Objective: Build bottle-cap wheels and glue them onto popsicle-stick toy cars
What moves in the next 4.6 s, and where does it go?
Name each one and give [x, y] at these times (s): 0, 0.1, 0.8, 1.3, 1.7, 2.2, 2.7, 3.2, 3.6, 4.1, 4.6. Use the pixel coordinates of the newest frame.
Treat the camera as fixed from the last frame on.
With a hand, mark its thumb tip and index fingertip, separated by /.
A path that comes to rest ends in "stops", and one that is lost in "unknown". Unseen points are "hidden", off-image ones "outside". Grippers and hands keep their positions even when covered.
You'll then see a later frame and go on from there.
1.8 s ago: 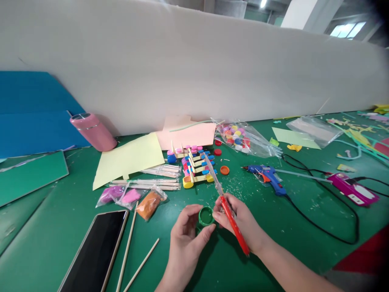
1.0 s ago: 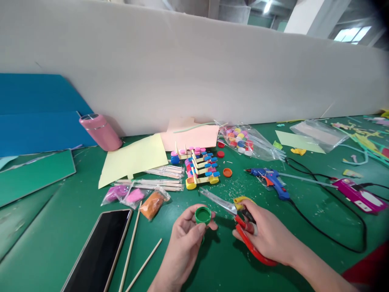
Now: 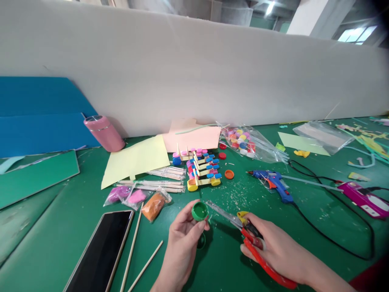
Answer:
green bottle cap: [199, 212] [200, 212] [201, 216] [199, 218] [201, 217] [203, 219] [203, 218] [205, 220] [206, 220] [200, 217] [202, 218]
red and yellow scissors: [248, 234] [247, 235] [245, 229] [244, 232] [246, 230] [248, 229] [249, 231] [250, 229] [252, 224] [248, 235] [248, 231]
left hand: [205, 221]/[200, 203] [205, 220]/[198, 202] [208, 221]/[198, 209] [206, 223]/[195, 212] [209, 220]/[201, 212] [212, 222]/[203, 210] [211, 222]/[206, 211] [212, 225]/[205, 212] [213, 225]/[208, 215] [209, 222]/[197, 213] [209, 222]/[199, 215]
right hand: [242, 246]/[245, 236] [241, 248]/[245, 239] [241, 241]/[244, 224] [238, 249]/[243, 236] [242, 245]/[247, 236] [243, 242]/[248, 231] [243, 245]/[250, 235] [246, 244]/[253, 232] [246, 234]/[251, 229] [244, 249]/[246, 232] [244, 243]/[249, 230]

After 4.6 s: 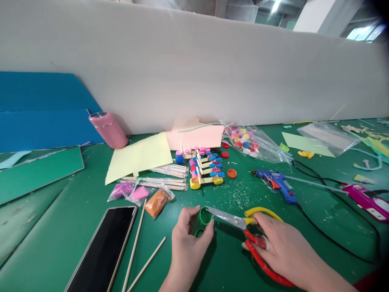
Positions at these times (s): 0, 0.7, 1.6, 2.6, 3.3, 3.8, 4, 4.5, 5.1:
green bottle cap: [205, 216] [199, 214] [198, 215] [209, 218] [205, 216] [206, 204] [206, 204] [208, 214] [203, 211]
red and yellow scissors: [250, 230] [244, 239] [248, 237] [259, 218] [247, 236] [249, 231] [248, 234] [249, 240] [247, 235]
left hand: [212, 220]/[203, 213] [209, 217]/[195, 211] [209, 217]/[198, 212] [215, 223]/[210, 211] [214, 223]/[202, 213] [210, 216]/[204, 215] [211, 216]/[199, 206] [203, 211]/[210, 208] [211, 216]/[200, 203]
right hand: [247, 241]/[251, 230] [239, 256]/[247, 256] [243, 252]/[247, 243] [260, 222]/[260, 211] [242, 251]/[246, 245] [241, 243]/[248, 241] [241, 248]/[252, 248] [245, 255]/[253, 251] [243, 253]/[245, 237]

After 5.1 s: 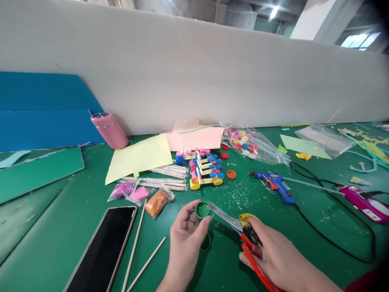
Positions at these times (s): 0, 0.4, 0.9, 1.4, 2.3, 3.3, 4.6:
green bottle cap: [203, 210] [204, 214] [204, 214] [203, 214] [211, 219] [216, 217] [210, 210]
red and yellow scissors: [247, 234] [246, 233] [250, 227] [247, 235] [275, 231] stops
left hand: [211, 215]/[201, 202] [211, 219]/[201, 208] [210, 220]/[200, 209] [209, 220]/[200, 210] [215, 223]/[211, 202] [215, 222]/[212, 212] [216, 212]/[212, 206]
right hand: [242, 252]/[245, 237] [239, 247]/[244, 234] [241, 239]/[249, 235] [239, 247]/[246, 243] [229, 233]/[214, 213] [222, 223]/[213, 206] [283, 185]/[282, 192]

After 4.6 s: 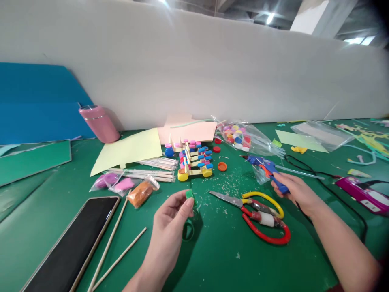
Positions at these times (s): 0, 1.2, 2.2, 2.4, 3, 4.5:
green bottle cap: [190, 196] [246, 179] [187, 202] [189, 203] stops
blue hot glue gun: [267, 169] [299, 153] [233, 182] [236, 186] [234, 190] [232, 190]
small clear plastic bag: [261, 174] [248, 171] [242, 172] stops
left hand: [195, 198]/[194, 193] [253, 183]/[248, 177] [190, 206]/[185, 195] [192, 209]/[187, 198] [191, 210]/[188, 197] [193, 211]/[190, 198]
right hand: [273, 174]/[273, 183] [293, 166]/[289, 161] [241, 198]/[236, 194] [242, 206]/[236, 200] [242, 208]/[234, 203] [241, 207]/[235, 205]

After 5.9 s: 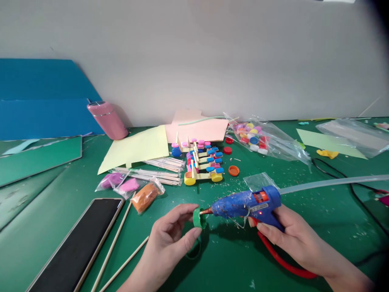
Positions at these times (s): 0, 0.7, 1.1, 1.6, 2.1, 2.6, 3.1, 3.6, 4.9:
green bottle cap: [199, 218] [200, 219] [199, 219] [198, 217] [197, 216] [195, 214] stops
left hand: [199, 227]/[198, 209] [199, 228]/[198, 209] [200, 229]/[198, 209] [198, 227]/[195, 208] [198, 225]/[195, 207] [196, 224]/[194, 206] [195, 222]/[191, 203] stops
right hand: [259, 224]/[250, 217] [258, 220]/[249, 213] [257, 218]/[248, 211] [257, 217]/[248, 210] [257, 219]/[247, 208] [256, 219]/[245, 205] [256, 220]/[243, 203] [257, 222]/[248, 216] [256, 222]/[245, 211]

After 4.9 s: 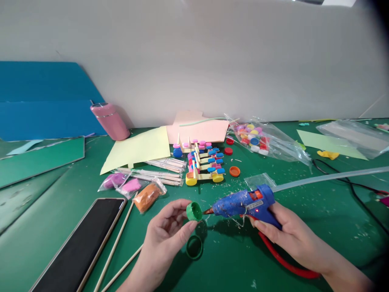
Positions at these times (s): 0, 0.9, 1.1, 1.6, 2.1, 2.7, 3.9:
left hand: [196, 220]/[190, 205] [196, 220]/[190, 204] [195, 219]/[190, 203] [196, 219]/[190, 204] [195, 221]/[190, 206] [197, 219]/[191, 205] [204, 226]/[198, 213]
right hand: [257, 221]/[246, 211] [257, 219]/[244, 206] [258, 221]/[245, 208] [258, 222]/[248, 214] [259, 224]/[251, 219] [258, 223]/[249, 217] [258, 223]/[244, 209]

